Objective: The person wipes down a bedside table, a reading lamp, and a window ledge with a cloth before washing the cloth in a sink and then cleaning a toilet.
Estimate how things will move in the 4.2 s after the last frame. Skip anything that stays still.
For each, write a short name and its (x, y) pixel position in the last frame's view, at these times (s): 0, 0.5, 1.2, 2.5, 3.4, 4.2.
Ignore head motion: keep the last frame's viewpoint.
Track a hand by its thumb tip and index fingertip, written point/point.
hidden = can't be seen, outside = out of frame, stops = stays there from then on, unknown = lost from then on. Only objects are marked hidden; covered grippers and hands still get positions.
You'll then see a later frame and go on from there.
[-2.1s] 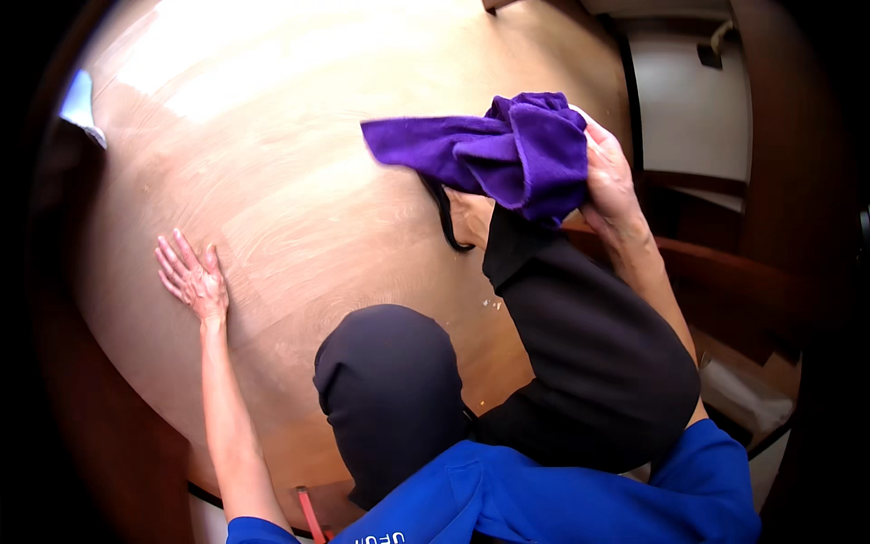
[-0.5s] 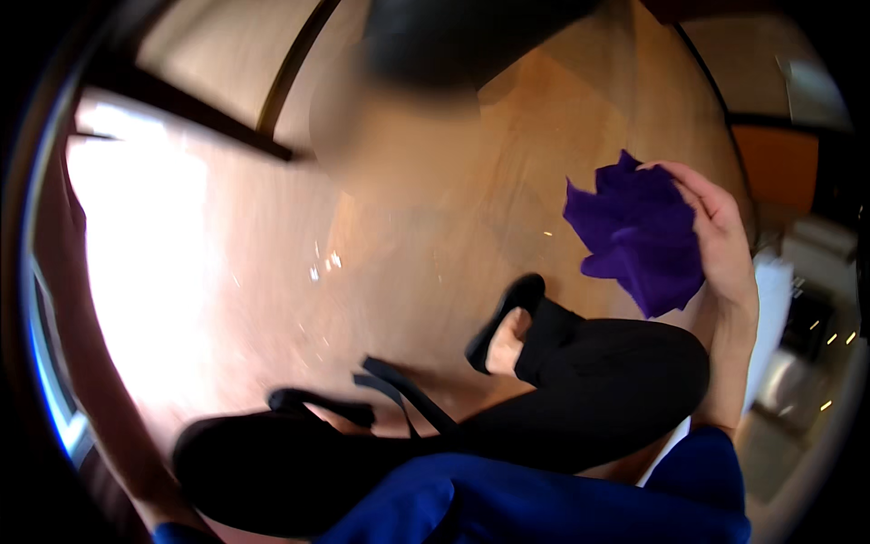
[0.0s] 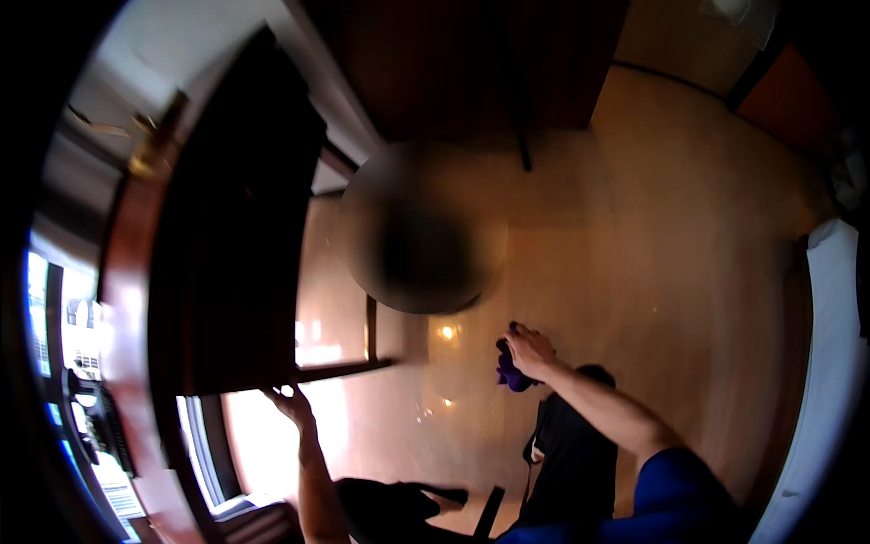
purple cloth: (513, 367) (617, 397) (776, 356) (830, 229) (852, 239) (855, 258)
left hand: (286, 380)/(262, 384) (590, 351)/(583, 338) (681, 88)/(674, 87) unknown
right hand: (511, 351)/(507, 344) (644, 358)/(636, 349) (780, 321)/(773, 324) (837, 237)/(834, 240) (855, 243)/(854, 245) (856, 260)/(856, 263)

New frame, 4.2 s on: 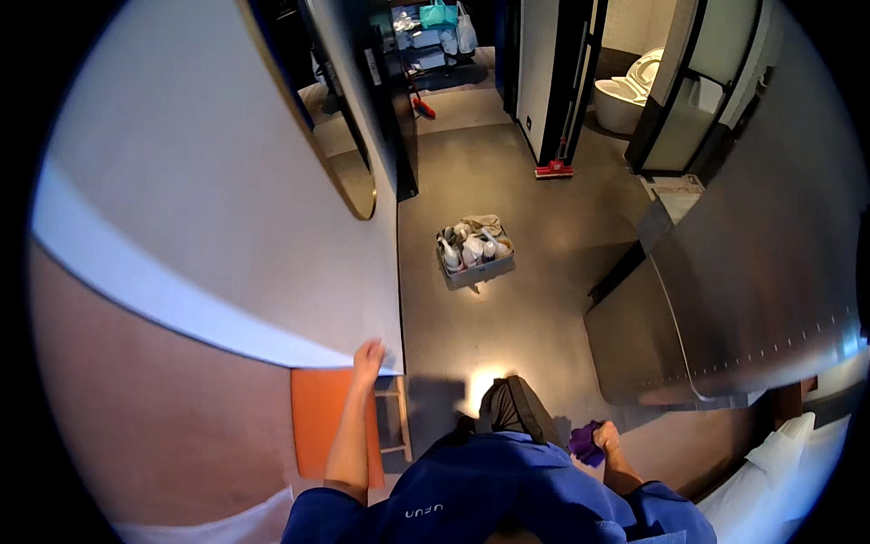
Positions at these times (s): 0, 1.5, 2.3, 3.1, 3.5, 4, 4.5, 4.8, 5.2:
purple cloth: (586, 443) (738, 261) hidden hidden hidden hidden hidden hidden hidden
left hand: (385, 350)/(387, 354) (491, 165)/(487, 168) (482, 191)/(483, 194) (453, 102)/(452, 105) (442, 83)/(441, 87) (414, 51)/(414, 53) (437, 66)/(440, 68) (451, 57)/(451, 61) (481, 68)/(483, 74)
right hand: (593, 431)/(596, 430) (758, 236)/(763, 243) (550, 94)/(549, 98) (488, 49)/(488, 54) (467, 29)/(467, 33) outside outside (408, 7)/(408, 8) (424, 59)/(425, 60)

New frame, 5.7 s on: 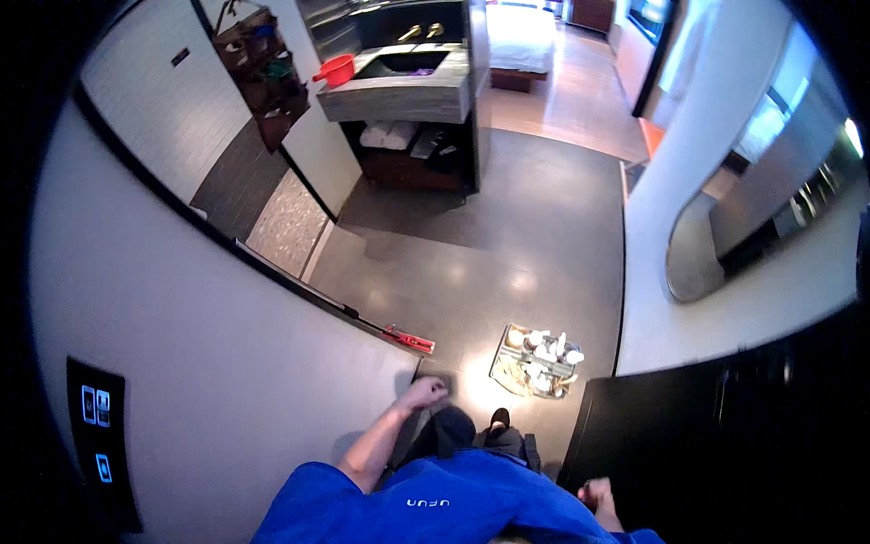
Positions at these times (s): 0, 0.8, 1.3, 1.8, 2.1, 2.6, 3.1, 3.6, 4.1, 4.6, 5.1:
purple cloth: (424, 72) (424, 72) (424, 72) (429, 89) (430, 86) (406, 79) (414, 85) (408, 82) (416, 88) stops
brass faucet handle: (434, 31) (434, 31) (434, 31) (453, 34) (447, 30) stops
left hand: (452, 393)/(448, 390) (401, 193)/(400, 198) (402, 76)/(403, 77) (435, 95)/(434, 86) (425, 87)/(427, 87) (396, 80)/(393, 75) (421, 77)/(419, 75) (403, 85)/(408, 92) (401, 87)/(410, 94) (406, 93)/(400, 90) (407, 85)/(404, 87)
right hand: (589, 487)/(592, 493) (459, 126)/(457, 133) (452, 40)/(449, 45) (459, 42)/(458, 46) (453, 53)/(448, 60) (444, 77)/(445, 80) (429, 88)/(432, 90) (411, 78)/(414, 81) (427, 74)/(429, 81) stops

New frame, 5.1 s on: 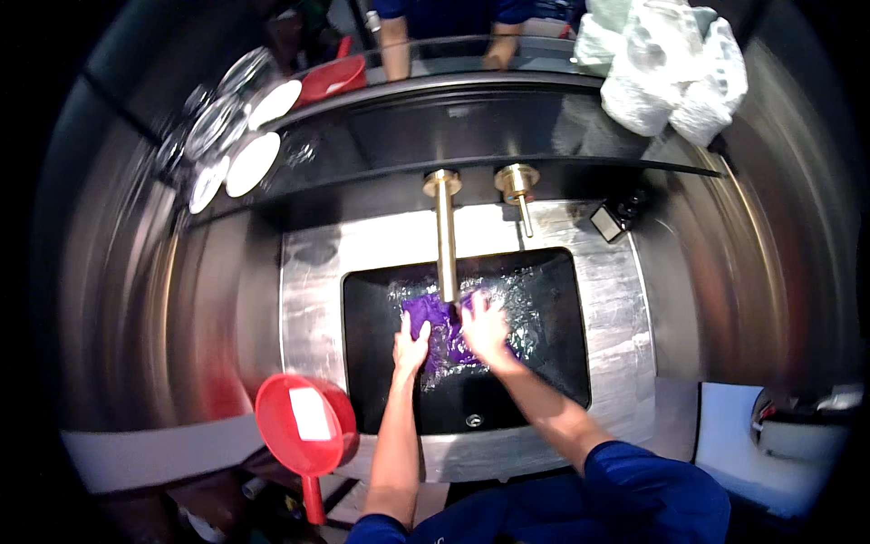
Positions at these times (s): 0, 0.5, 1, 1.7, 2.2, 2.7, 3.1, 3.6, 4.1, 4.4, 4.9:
purple cloth: (443, 330) (451, 358) (454, 325) (468, 349) (488, 358) (458, 326) (455, 309) (438, 365) (458, 336) (470, 328) (447, 314)
left hand: (422, 326)/(407, 316) (428, 334)/(442, 332) (423, 340)/(409, 317) (501, 352)/(491, 329) (400, 338)/(400, 331) (454, 325)/(432, 305) (411, 323)/(395, 313) (402, 334)/(424, 341) (421, 333)/(406, 336) (451, 327)/(433, 308) (402, 327)/(387, 308)
right hand: (464, 312)/(481, 301) (446, 321)/(455, 325) (482, 324)/(483, 297) (520, 365)/(512, 352) (551, 309)/(556, 307) (467, 322)/(475, 302) (490, 300)/(510, 278) (418, 398)/(414, 390) (495, 317)/(512, 294) (456, 331)/(467, 304) (469, 324)/(481, 283)

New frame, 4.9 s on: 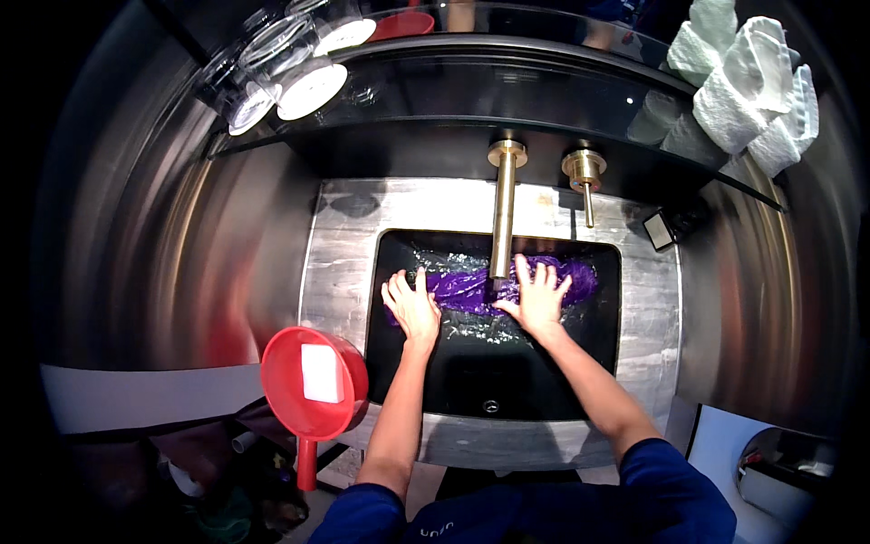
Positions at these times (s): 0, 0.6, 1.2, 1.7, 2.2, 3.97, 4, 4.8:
purple cloth: (489, 288) (520, 369) (478, 301) (498, 283) (457, 332) (503, 357) (496, 357) (501, 313)
left hand: (437, 293)/(426, 270) (502, 314)/(522, 329) (478, 301)/(459, 284) (468, 295)/(447, 273) (447, 312)/(464, 314) (477, 353)/(491, 348) (468, 353)/(483, 349) (476, 304)/(494, 302)
right hand: (507, 303)/(527, 264) (537, 401)/(522, 376) (505, 298)/(520, 275) (543, 295)/(557, 268) (451, 343)/(458, 345) (525, 309)/(527, 297) (515, 308)/(519, 295) (510, 280)/(504, 278)

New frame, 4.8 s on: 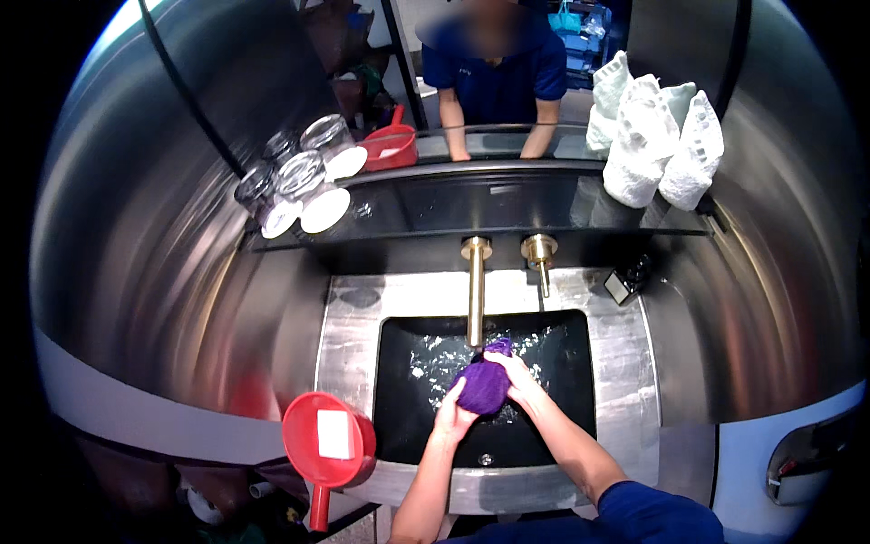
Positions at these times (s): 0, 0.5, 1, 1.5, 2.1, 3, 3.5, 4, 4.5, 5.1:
purple cloth: (484, 384) (486, 368) (482, 365) (487, 396) (459, 390) (464, 391) (455, 393) (452, 384) stops
left hand: (461, 377)/(478, 375) (463, 349)/(478, 350) (459, 346)/(470, 345) (459, 379)/(480, 375) (432, 386)/(449, 378) (432, 386)/(452, 383) (458, 405)/(439, 406) (442, 372)/(437, 374) (485, 448)/(492, 445) outside
right hand: (488, 355)/(484, 354) (478, 345)/(479, 345) (549, 307)/(532, 317) (532, 334)/(511, 349) (515, 394)/(514, 405) (526, 364)/(517, 374) (520, 372)/(513, 383) (560, 354)/(553, 366) (505, 384)/(502, 399) outside

